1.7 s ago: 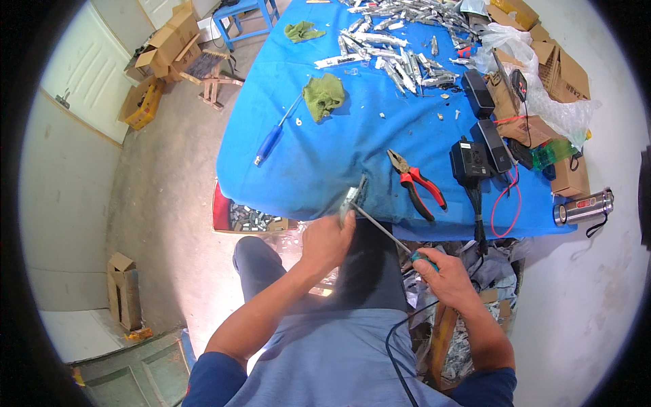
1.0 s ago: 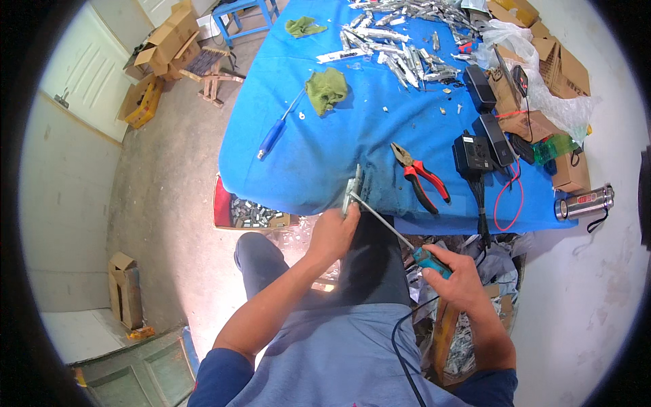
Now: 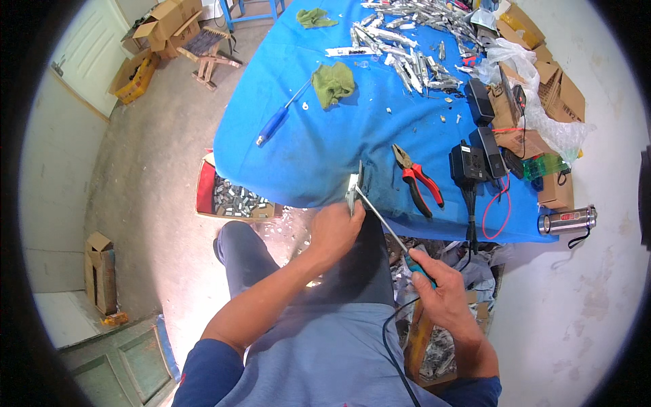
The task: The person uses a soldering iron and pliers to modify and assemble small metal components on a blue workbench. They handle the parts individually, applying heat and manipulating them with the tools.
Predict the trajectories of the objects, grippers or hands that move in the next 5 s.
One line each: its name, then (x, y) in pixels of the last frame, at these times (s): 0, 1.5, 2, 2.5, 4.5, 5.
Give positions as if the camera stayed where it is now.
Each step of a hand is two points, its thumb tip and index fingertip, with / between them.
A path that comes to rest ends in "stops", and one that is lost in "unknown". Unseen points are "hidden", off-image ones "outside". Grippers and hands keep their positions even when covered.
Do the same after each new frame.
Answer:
teal-handled screwdriver: (405, 249) (412, 227) (410, 229) (406, 211) (405, 192) (415, 192)
silver metal hinge body: (352, 192) (351, 188) (350, 186) (350, 185) (350, 181) (345, 177)
left hand: (359, 201)/(348, 221) (362, 197)/(350, 217) (359, 195)/(348, 216) (358, 197)/(349, 217) (350, 192)/(340, 217) (348, 184)/(330, 201)
right hand: (416, 276)/(415, 252) (428, 251)/(424, 227) (425, 249)/(422, 226) (429, 231)/(421, 212) (436, 213)/(420, 186) (443, 212)/(426, 190)

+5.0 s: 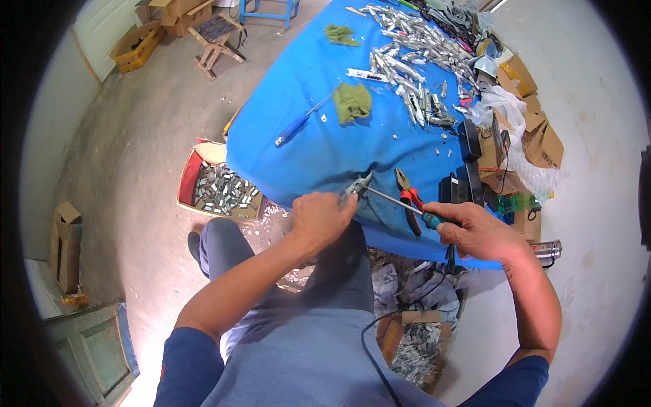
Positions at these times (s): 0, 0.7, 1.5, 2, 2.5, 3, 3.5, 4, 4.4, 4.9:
teal-handled screwdriver: (419, 212) (411, 231) (398, 245) (402, 235) (403, 238) (410, 222) (412, 226) (411, 227) (413, 220) (416, 216)
silver metal hinge body: (352, 190) (351, 185) (356, 185) (354, 183) (355, 182) stops
left hand: (355, 198)/(333, 211) (346, 188)/(320, 193) (354, 194)/(340, 201) (352, 193)/(340, 200) (353, 190)/(341, 198) stops
right hand: (442, 230)/(427, 211) (428, 253)/(420, 232) (408, 271)/(406, 246) (414, 260)/(412, 238) (415, 255)/(408, 237) (421, 246)/(418, 226) (424, 242)/(415, 226) (427, 244)/(416, 229) (429, 243)/(424, 224) (434, 232)/(421, 216)

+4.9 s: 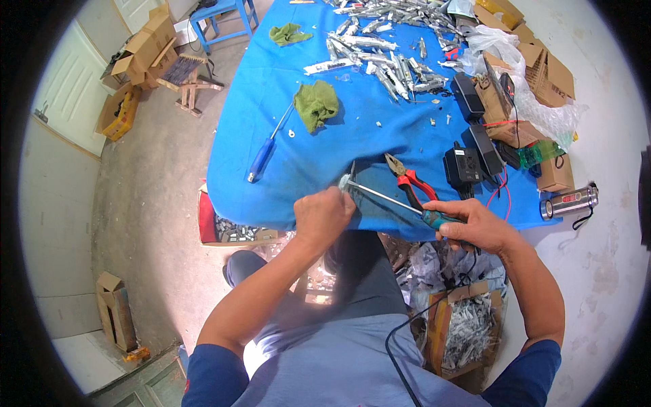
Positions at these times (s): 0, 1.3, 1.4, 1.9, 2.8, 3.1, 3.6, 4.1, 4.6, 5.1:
teal-handled screwdriver: (418, 212) (416, 214) (414, 213) (415, 208) (412, 209) (412, 207) (409, 213) (410, 217) (416, 226) (414, 219)
right hand: (442, 228)/(426, 209) (433, 227)/(421, 212) (432, 228)/(420, 212) (433, 216)/(421, 207) (428, 222)/(419, 207) (429, 217)/(416, 202) (426, 227)/(417, 210) (429, 224)/(415, 217) (432, 235)/(419, 225) (429, 233)/(420, 221)

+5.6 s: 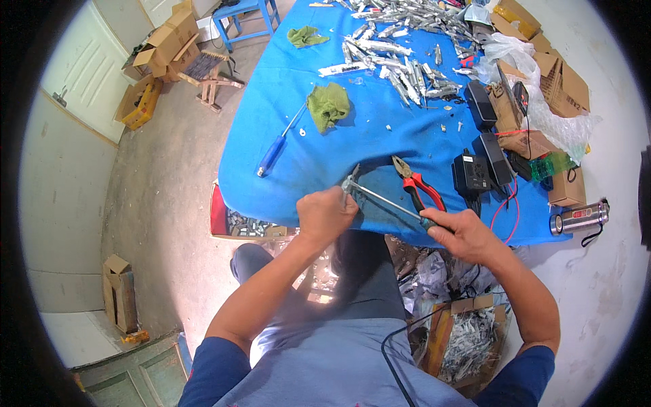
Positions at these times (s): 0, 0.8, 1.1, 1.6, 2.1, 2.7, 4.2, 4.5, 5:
teal-handled screwdriver: (417, 217) (416, 226) (415, 223) (415, 212) (414, 218) (414, 232) (421, 225) (424, 191) (429, 222)
silver metal hinge body: (347, 187) (347, 188) (347, 187) (347, 186) (343, 187) (346, 190) (346, 184) (352, 210) (377, 273)
flat metal bracket: (355, 173) (357, 174) (355, 173) (353, 173) (352, 173) (356, 176) (354, 170) (365, 192) (389, 265)
left hand: (348, 195)/(337, 204) (347, 197)/(335, 207) (347, 196)/(336, 205) (349, 194)/(338, 204) (345, 194)/(333, 204) (346, 199)/(334, 209) (346, 193)/(335, 205) (352, 220)/(336, 232) (376, 285)/(359, 295)
right hand: (430, 234)/(423, 217) (432, 235)/(419, 225) (431, 235)/(419, 223) (431, 233)/(432, 214) (435, 229)/(418, 217) (434, 243)/(420, 228) (439, 238)/(432, 220) (414, 222)/(415, 218) (400, 253)/(408, 239)

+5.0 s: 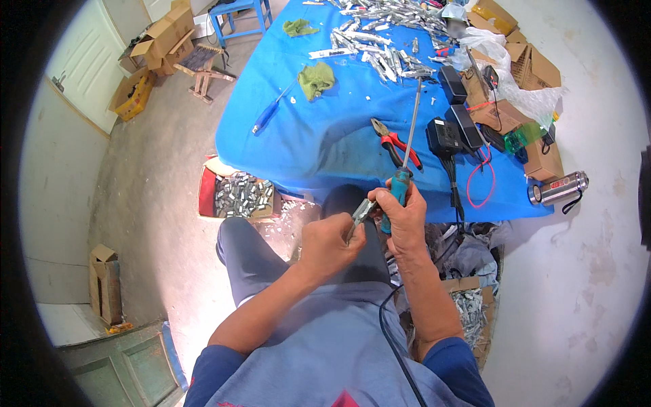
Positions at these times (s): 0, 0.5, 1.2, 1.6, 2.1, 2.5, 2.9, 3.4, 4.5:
teal-handled screwdriver: (405, 163) (414, 181) (381, 173) (386, 209) (393, 229) (390, 228) (391, 224) (393, 214) (359, 170)
silver metal hinge body: (360, 214) (362, 233) (350, 223) (332, 202) (328, 190) (330, 188) (331, 187) (327, 188) (334, 212)
flat metal bracket: (371, 206) (375, 225) (357, 214) (342, 186) (339, 175) (340, 173) (340, 173) (339, 174) (342, 214)
left hand: (360, 227)/(343, 237) (360, 244)/(344, 254) (344, 225)/(348, 250) (321, 194)/(329, 223) (320, 184)/(325, 211) (322, 182)/(327, 210) (324, 182)/(329, 212) (319, 180)/(321, 207) (327, 210)/(337, 234)
right hand: (381, 191)/(388, 182) (386, 210)/(394, 198) (363, 200)/(365, 188) (398, 236)/(400, 213) (409, 250)/(407, 232) (412, 247)/(403, 230) (409, 247)/(402, 221) (418, 238)/(402, 217) (343, 187)/(349, 194)

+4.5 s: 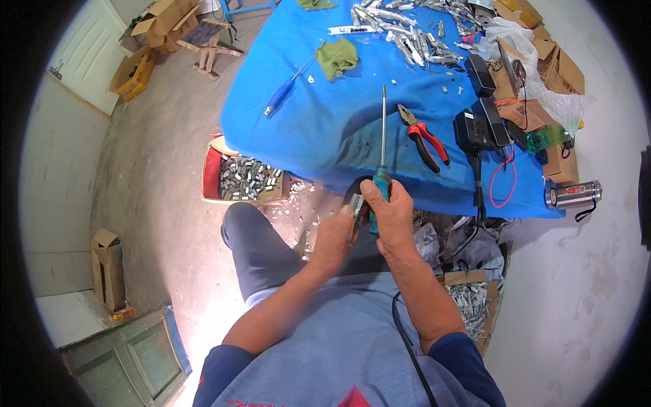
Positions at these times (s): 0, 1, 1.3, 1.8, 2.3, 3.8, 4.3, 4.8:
teal-handled screwdriver: (384, 163) (368, 178) (357, 182) (372, 174) (418, 131) (516, 269) (379, 220) (360, 217)
silver metal hinge body: (355, 208) (361, 229) (360, 235) (352, 237) (342, 228) (366, 228) (357, 232) hidden
flat metal bracket: (363, 211) (369, 241) (369, 261) (375, 256) (394, 202) hidden hidden hidden
left hand: (348, 207)/(356, 231) (362, 231)/(356, 240) (369, 234)/(365, 243) (348, 219)/(355, 239) (336, 204)/(341, 243) (359, 209)/(368, 240) (347, 217)/(365, 232) (344, 221)/(362, 231)
right hand: (366, 182)/(371, 188) (363, 213)/(365, 205) (359, 213)/(365, 205) (373, 204)/(364, 196) (411, 154)/(406, 151) (504, 272)/(503, 276) (362, 244)/(378, 229) (354, 243)/(368, 227)

